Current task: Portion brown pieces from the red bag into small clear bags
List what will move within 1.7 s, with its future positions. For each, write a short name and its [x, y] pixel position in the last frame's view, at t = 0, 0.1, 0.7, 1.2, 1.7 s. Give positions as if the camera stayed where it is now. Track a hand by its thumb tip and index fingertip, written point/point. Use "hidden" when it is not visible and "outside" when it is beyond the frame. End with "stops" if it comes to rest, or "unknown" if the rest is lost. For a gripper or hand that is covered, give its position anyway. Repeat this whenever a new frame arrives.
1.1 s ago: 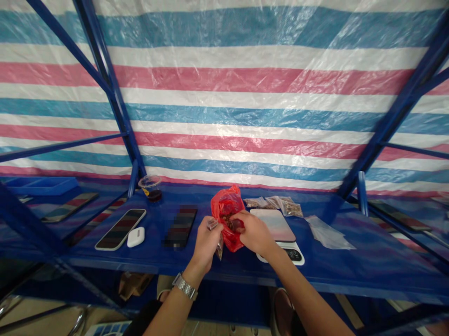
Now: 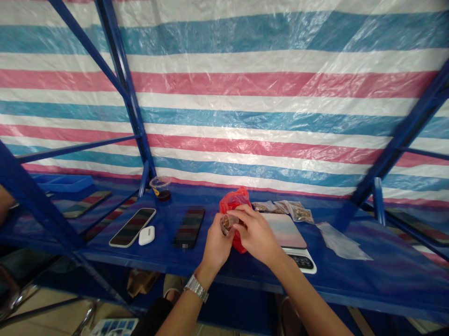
left hand: [235, 225]/[231, 221] [234, 225]/[230, 221] [233, 226]/[230, 222] [227, 221]/[223, 217] [221, 225]/[218, 210]
right hand: [239, 223]/[226, 214] [239, 222]/[227, 213] [238, 222]/[226, 214] [242, 216]/[237, 206] [225, 227]/[221, 228]

